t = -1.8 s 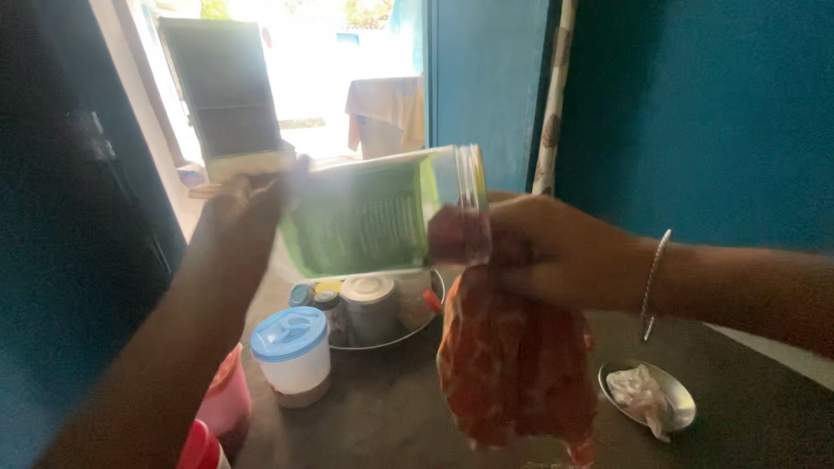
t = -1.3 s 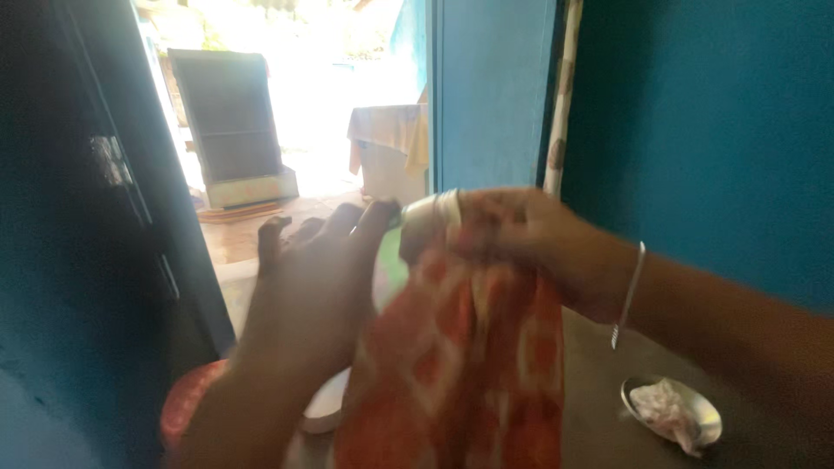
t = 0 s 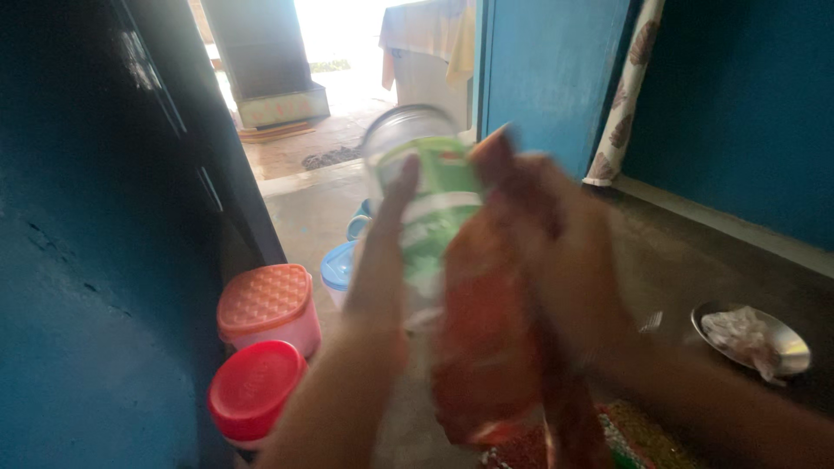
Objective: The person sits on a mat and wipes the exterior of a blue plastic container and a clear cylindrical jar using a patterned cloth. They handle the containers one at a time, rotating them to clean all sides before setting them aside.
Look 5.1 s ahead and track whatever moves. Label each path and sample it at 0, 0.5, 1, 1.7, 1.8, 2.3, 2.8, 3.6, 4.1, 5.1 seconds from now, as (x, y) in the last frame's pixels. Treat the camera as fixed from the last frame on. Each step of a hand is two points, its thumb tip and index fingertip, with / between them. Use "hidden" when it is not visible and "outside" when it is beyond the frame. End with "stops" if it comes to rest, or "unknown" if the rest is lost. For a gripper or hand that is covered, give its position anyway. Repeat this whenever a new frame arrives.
clear jar with green dates label: (427, 215) (500, 178) outside outside outside (629, 30) (560, 99) outside outside outside
orange patterned cloth: (502, 319) (575, 254) outside hidden hidden outside (634, 187) (669, 35) (663, 62) (624, 66)
left hand: (402, 169)/(434, 198) (502, 159)/(522, 176) outside unknown
right hand: (500, 197)/(487, 191) (587, 63)/(570, 48) outside unknown

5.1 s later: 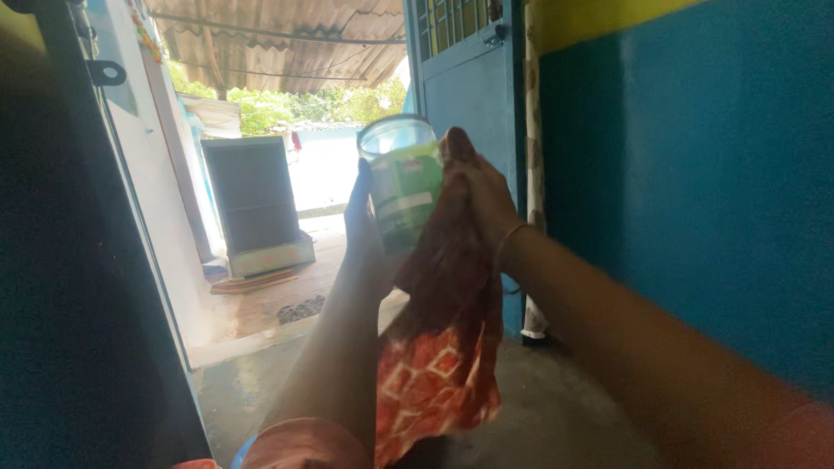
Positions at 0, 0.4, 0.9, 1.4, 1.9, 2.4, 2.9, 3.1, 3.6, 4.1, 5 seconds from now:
clear jar with green dates label: (405, 193) (430, 206) (407, 204) (393, 224) (388, 212) (390, 212) (376, 236) (380, 235) (412, 221) (406, 234) outside
orange patterned cloth: (446, 313) (488, 294) (454, 319) (466, 294) (453, 308) (454, 301) (448, 318) (448, 311) (488, 298) (530, 338) outside
left hand: (357, 165)/(421, 170) (400, 170)/(412, 194) (379, 164)/(421, 174) (398, 181)/(401, 189) (375, 169)/(397, 194) (366, 170)/(398, 174) (376, 197)/(379, 215) (378, 188)/(390, 219) (380, 155)/(429, 190) (448, 220)/(381, 178) outside/(389, 466)
right hand: (452, 156)/(435, 161) (470, 150)/(481, 151) (443, 163)/(437, 144) (414, 216)/(411, 191) (415, 173)/(412, 141) (438, 157)/(432, 146) (385, 186)/(375, 172) (403, 183)/(389, 164) (467, 150)/(458, 165) (485, 231)/(475, 234) outside

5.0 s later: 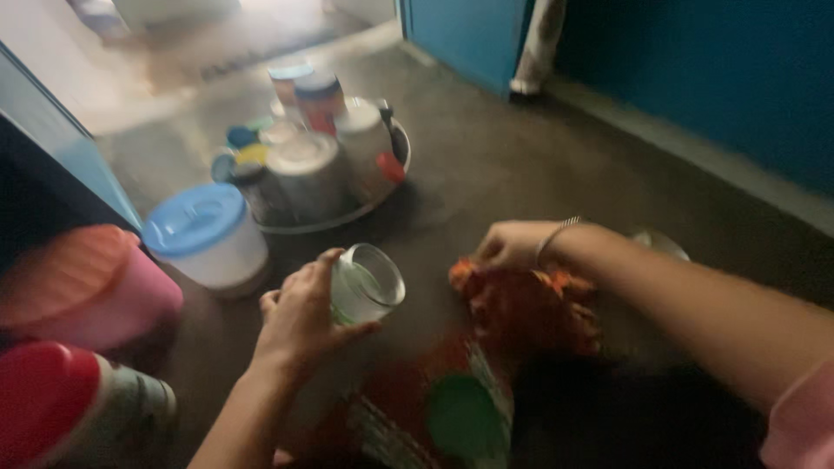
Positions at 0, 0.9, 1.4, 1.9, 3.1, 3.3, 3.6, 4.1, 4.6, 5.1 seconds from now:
clear jar with green dates label: (361, 287) (369, 321) (413, 283) (462, 353) (447, 361) (459, 350) (468, 358) (459, 369) (454, 383) (463, 383)
orange patterned cloth: (528, 310) (435, 354) (476, 340) (519, 386) (514, 421) (518, 399) (535, 403) (520, 416) (524, 418) (529, 410)
left hand: (377, 336)/(338, 247) (393, 350)/(361, 282) (381, 346)/(324, 261) (470, 396)/(423, 307) (407, 347)/(393, 332) (419, 354)/(379, 316) (481, 414)/(412, 307) (430, 357)/(390, 326) (447, 367)/(388, 335) (468, 396)/(416, 337)
right hand: (477, 272)/(472, 271) (409, 348)/(401, 339) (469, 312)/(460, 298) (535, 323)/(500, 336) (510, 386)/(503, 358) (531, 335)/(515, 338) (554, 313)/(516, 340) (533, 337)/(509, 350) (530, 340)/(507, 354) (534, 331)/(510, 354)

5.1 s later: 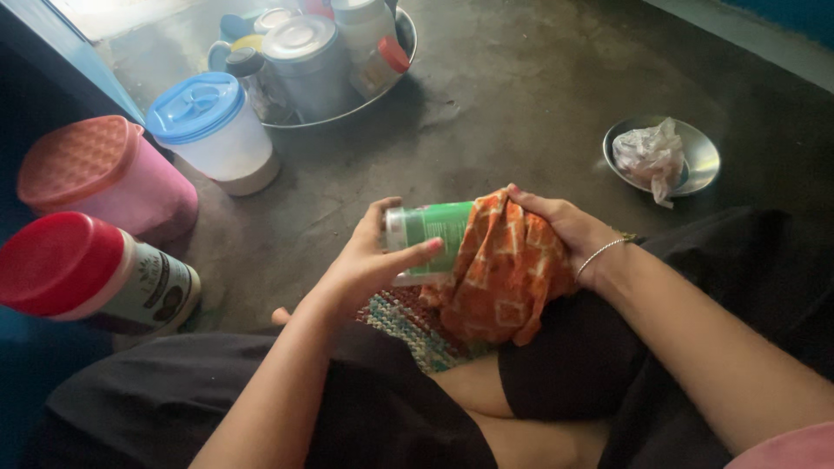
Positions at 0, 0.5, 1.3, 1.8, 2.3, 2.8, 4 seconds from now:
clear jar with green dates label: (438, 241) (427, 236) (362, 177) (324, 173) (239, 165) (321, 108) (310, 121)
orange patterned cloth: (502, 267) (492, 280) (529, 234) (422, 115) (324, 205) (176, 143) (191, 142)
left hand: (438, 246)/(396, 202) (390, 207)/(391, 222) (289, 173)/(324, 206) (267, 151)/(272, 182) (250, 138)/(246, 154) (220, 171)/(250, 135) (203, 152)/(228, 165)
right hand: (511, 189)/(489, 217) (493, 221)/(472, 215) (579, 179)/(593, 157) (446, 1)/outside (290, 116)/(317, 121) (216, 212)/(199, 129) (210, 191)/(209, 139)

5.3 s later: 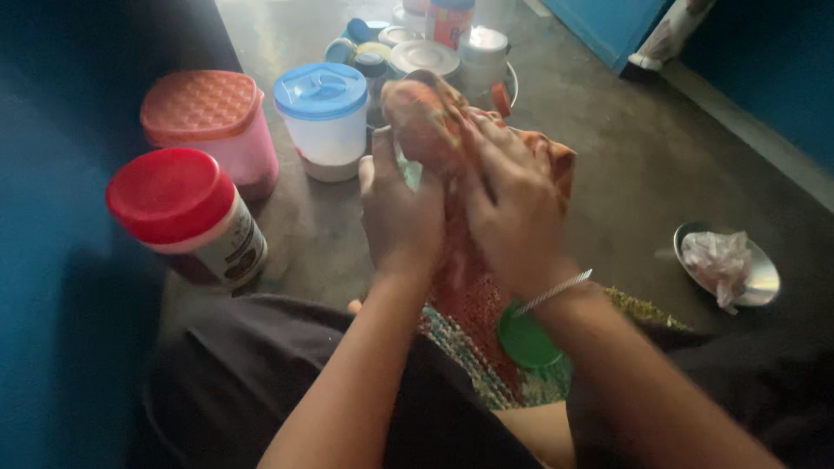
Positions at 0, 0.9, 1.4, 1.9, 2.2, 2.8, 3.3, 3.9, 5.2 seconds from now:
clear jar with green dates label: (414, 172) (491, 139) (510, 98) (442, 180) (433, 223) (407, 171) (419, 208) (418, 184) (419, 197)
orange patterned cloth: (456, 163) (579, 237) (571, 144) (504, 154) (447, 154) (422, 171) (409, 163) (488, 198) (471, 189)
left hand: (437, 148)/(396, 130) (463, 132)/(426, 105) (463, 146)/(438, 116) (420, 111)/(461, 123) (390, 141)/(456, 126) (360, 144)/(441, 139) (364, 152)/(436, 130) (341, 137)/(431, 121) (337, 123)/(436, 132)
right hand: (463, 162)/(459, 115) (572, 162)/(545, 173) (608, 79)/(576, 69) (472, 147)/(489, 92) (420, 147)/(410, 98) (443, 211)/(428, 156) (419, 169)/(393, 130) (451, 98)/(434, 81) (418, 53)/(411, 46)

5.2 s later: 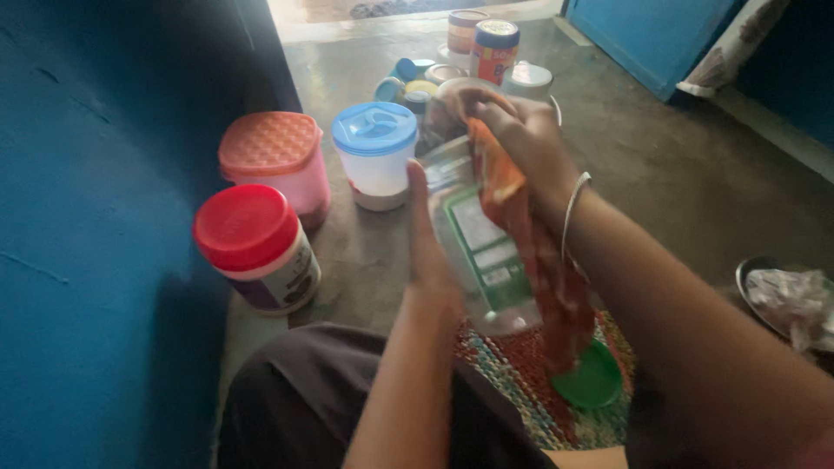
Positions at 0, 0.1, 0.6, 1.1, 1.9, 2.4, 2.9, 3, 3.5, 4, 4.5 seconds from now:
clear jar with green dates label: (477, 237) (476, 244) (458, 227) (438, 209) (522, 246) (482, 201) (475, 207) (479, 215) (498, 229) (471, 267) (484, 236)
orange patterned cloth: (528, 228) (520, 242) (541, 334) (477, 297) (583, 275) (537, 258) (521, 277) (523, 302) (650, 243) (525, 302) (521, 281)
left hand: (402, 167)/(495, 174) (409, 175)/(494, 171) (377, 179)/(432, 168) (379, 191)/(445, 167) (438, 202)/(513, 202) (527, 204)/(547, 161) (422, 179)/(512, 191) (419, 176)/(492, 185) (411, 183)/(502, 179) (427, 186)/(510, 183) (452, 173)/(531, 170)
right hand: (480, 101)/(470, 93) (494, 128)/(499, 117) (541, 325)/(569, 266) (465, 303)/(436, 244) (556, 163)/(540, 153) (543, 157)/(541, 143) (515, 312)/(498, 285) (531, 342)/(514, 316) (640, 281)/(690, 198) (481, 229)/(451, 198) (508, 185)/(503, 127)

